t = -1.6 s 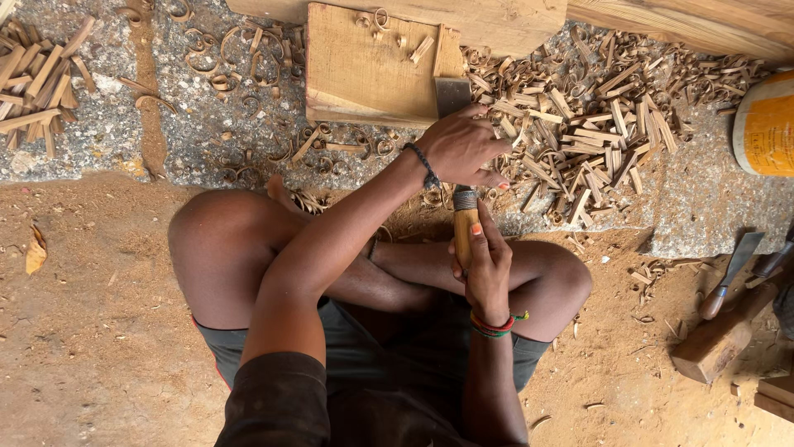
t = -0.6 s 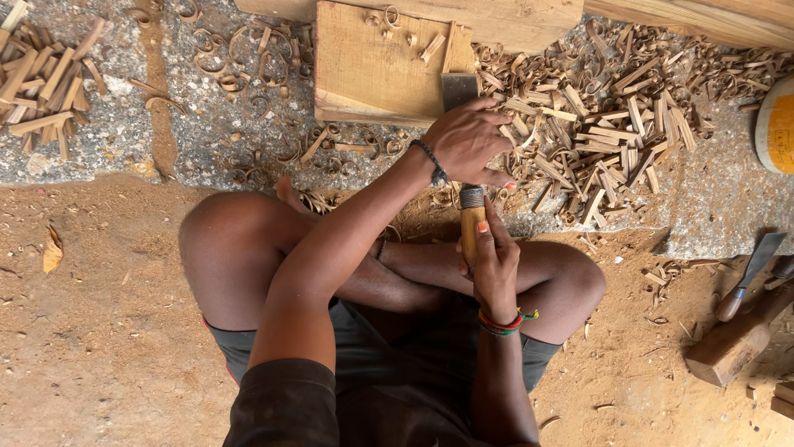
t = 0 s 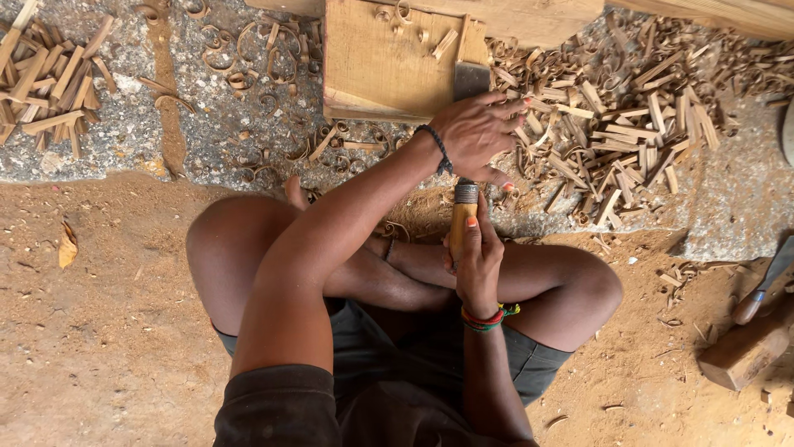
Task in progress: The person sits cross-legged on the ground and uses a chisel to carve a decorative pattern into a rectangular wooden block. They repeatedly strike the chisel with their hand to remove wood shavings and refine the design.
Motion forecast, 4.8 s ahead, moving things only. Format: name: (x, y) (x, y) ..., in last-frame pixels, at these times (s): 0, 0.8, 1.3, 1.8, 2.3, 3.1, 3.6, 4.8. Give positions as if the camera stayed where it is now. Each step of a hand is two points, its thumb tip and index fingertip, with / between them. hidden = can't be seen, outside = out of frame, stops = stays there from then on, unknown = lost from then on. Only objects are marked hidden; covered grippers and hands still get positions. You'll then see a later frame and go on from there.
wide chisel with wooden handle: (466, 170) (468, 131) (540, 157) (501, 188) (494, 191) (477, 183) (476, 181) (465, 168)
left hand: (506, 187)/(501, 144) (507, 141)/(526, 88) (448, 106)/(451, 63) (455, 93)/(452, 61) (451, 75)/(461, 30) (528, 190)/(500, 171) (524, 173)/(488, 168) (519, 158)/(484, 151)
right hand: (475, 216)/(478, 190) (475, 173)/(475, 149) (523, 201)/(509, 204) (488, 235)/(482, 232) (487, 234)/(477, 234) (488, 234)/(469, 231) (486, 230)/(465, 227) (463, 212)/(448, 214)

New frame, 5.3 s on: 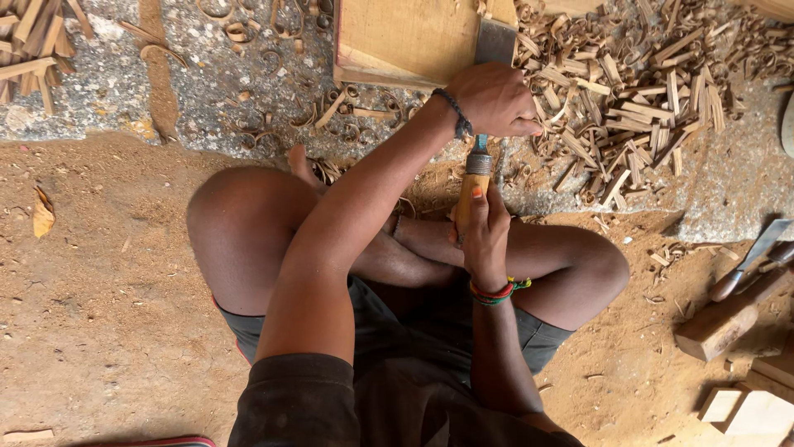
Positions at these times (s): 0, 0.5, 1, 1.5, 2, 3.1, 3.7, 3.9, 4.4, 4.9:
wide chisel with wooden handle: (481, 140) (492, 115) (497, 105) (532, 174) (519, 167) (485, 150) (486, 143) (484, 141) (491, 118) (484, 107)
small thin wooden peg: (488, 10) (488, 10) (488, 10) (489, 1) outside outside outside outside outside (502, 5)
left hand: (536, 133)/(497, 124) (549, 105)/(510, 95) (548, 117)/(520, 103) (470, 56)/(474, 6) (477, 57)/(478, 18) (531, 127)/(542, 91) (517, 108)/(549, 59) (520, 110)/(553, 57) (530, 82)/(565, 52) (541, 81)/(564, 38)
right hand: (483, 187)/(463, 192) (491, 159)/(475, 171) (506, 160)/(484, 156) (527, 218)/(505, 216) (520, 213)/(499, 204) (499, 198)/(475, 198) (505, 189)/(479, 189) (500, 185)/(474, 193) (499, 162)/(474, 167) (488, 160)/(468, 156)

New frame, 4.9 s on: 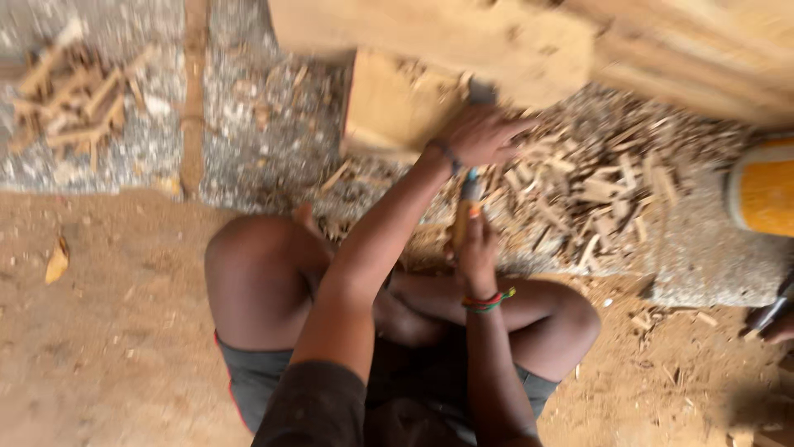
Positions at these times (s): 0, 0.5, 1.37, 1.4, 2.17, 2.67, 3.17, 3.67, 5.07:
wide chisel with wooden handle: (473, 171) (587, 250) (474, 192) (463, 185) (528, 229) (470, 218) (423, 201) (380, 192) (407, 188)
small thin wooden peg: (481, 95) (486, 101) (307, 111) (275, 113) hidden hidden hidden hidden hidden
left hand: (519, 153)/(533, 121) (483, 131)/(466, 93) (283, 123)/(278, 116) (255, 125)/(250, 118) outside (44, 142)/outside (353, 205)/(345, 186) (561, 179)/(565, 174) (618, 167)/(628, 164)
right hand: (477, 212)/(460, 210) (557, 278)/(545, 275) (461, 241)/(489, 221) (451, 232)/(482, 209) (501, 258)/(516, 259) (455, 257)/(459, 249) (420, 249)/(420, 238) (374, 249)/(380, 234) (399, 250)/(399, 231)

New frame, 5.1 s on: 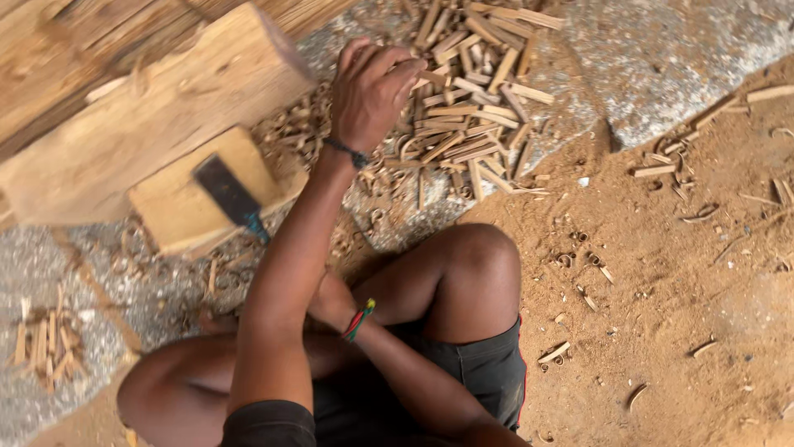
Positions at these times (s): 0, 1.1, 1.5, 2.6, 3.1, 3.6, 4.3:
wide chisel with wooden handle: (264, 236) (292, 214) (285, 217) (278, 223) (281, 224) (304, 231) (308, 225)
small thin wooden peg: (431, 77) (211, 159) (210, 155) (210, 151) (199, 157) (185, 164) (185, 164)
left hand: (412, 76)/(416, 66) (212, 154)/(208, 125) (258, 163)/(218, 142) (258, 156)/(231, 134) (263, 159)/(195, 130) (347, 203)/(326, 209) (345, 193)/(322, 206)
right hand: (292, 291)/(291, 273) (302, 249)/(309, 254) (296, 253)/(306, 258) (285, 260)/(299, 261) (289, 260)/(305, 239) (304, 272)/(313, 239) (319, 260)/(326, 231)

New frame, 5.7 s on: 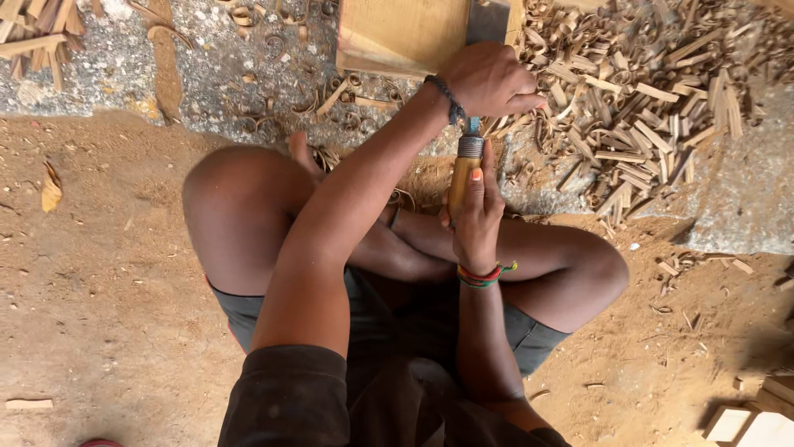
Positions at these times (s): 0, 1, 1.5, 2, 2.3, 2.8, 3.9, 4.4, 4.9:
wide chisel with wooden handle: (473, 125) (548, 137) (496, 166) (501, 164) (496, 165) (489, 163) (479, 138) (486, 118) (563, 140)
small thin wooden peg: (481, 22) (481, 22) (484, 0) (483, 14) stops
left hand: (541, 105)/(503, 102) (502, 86)/(503, 69) (475, 59)/(478, 20) (502, 55)/outside (546, 167)/(558, 124) (538, 160)/(499, 154) (530, 135)/(491, 124) (540, 121)/(507, 106) (541, 144)/(536, 130)
right hand: (479, 170)/(487, 140) (539, 186)/(550, 155) (491, 211)/(509, 181) (501, 211)/(511, 181) (505, 217)/(510, 186) (505, 213)/(505, 181) (486, 180)/(493, 153) (490, 163)/(498, 133) (559, 196)/(562, 162)

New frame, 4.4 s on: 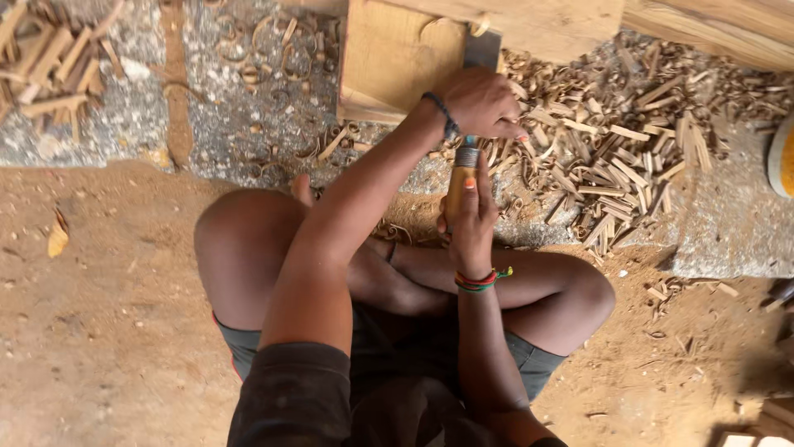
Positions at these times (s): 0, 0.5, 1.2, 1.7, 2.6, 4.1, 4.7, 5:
wide chisel with wooden handle: (470, 138) (542, 155) (483, 173) (471, 147) (473, 130) (487, 194) (471, 186) (470, 186)
left hand: (522, 137)/(490, 125) (523, 159)/(518, 147) (528, 166)/(500, 160) (515, 125)/(489, 128) (510, 119)/(504, 107) (479, 93)/(482, 19) (523, 181)/(492, 167) (523, 177)/(494, 163)
right hand: (476, 179)/(482, 151) (543, 208)/(544, 175) (495, 222)/(498, 192) (483, 196)/(486, 166) (483, 181)/(485, 152) (485, 241)/(500, 208) (476, 238)/(484, 206) (477, 235)/(485, 204)

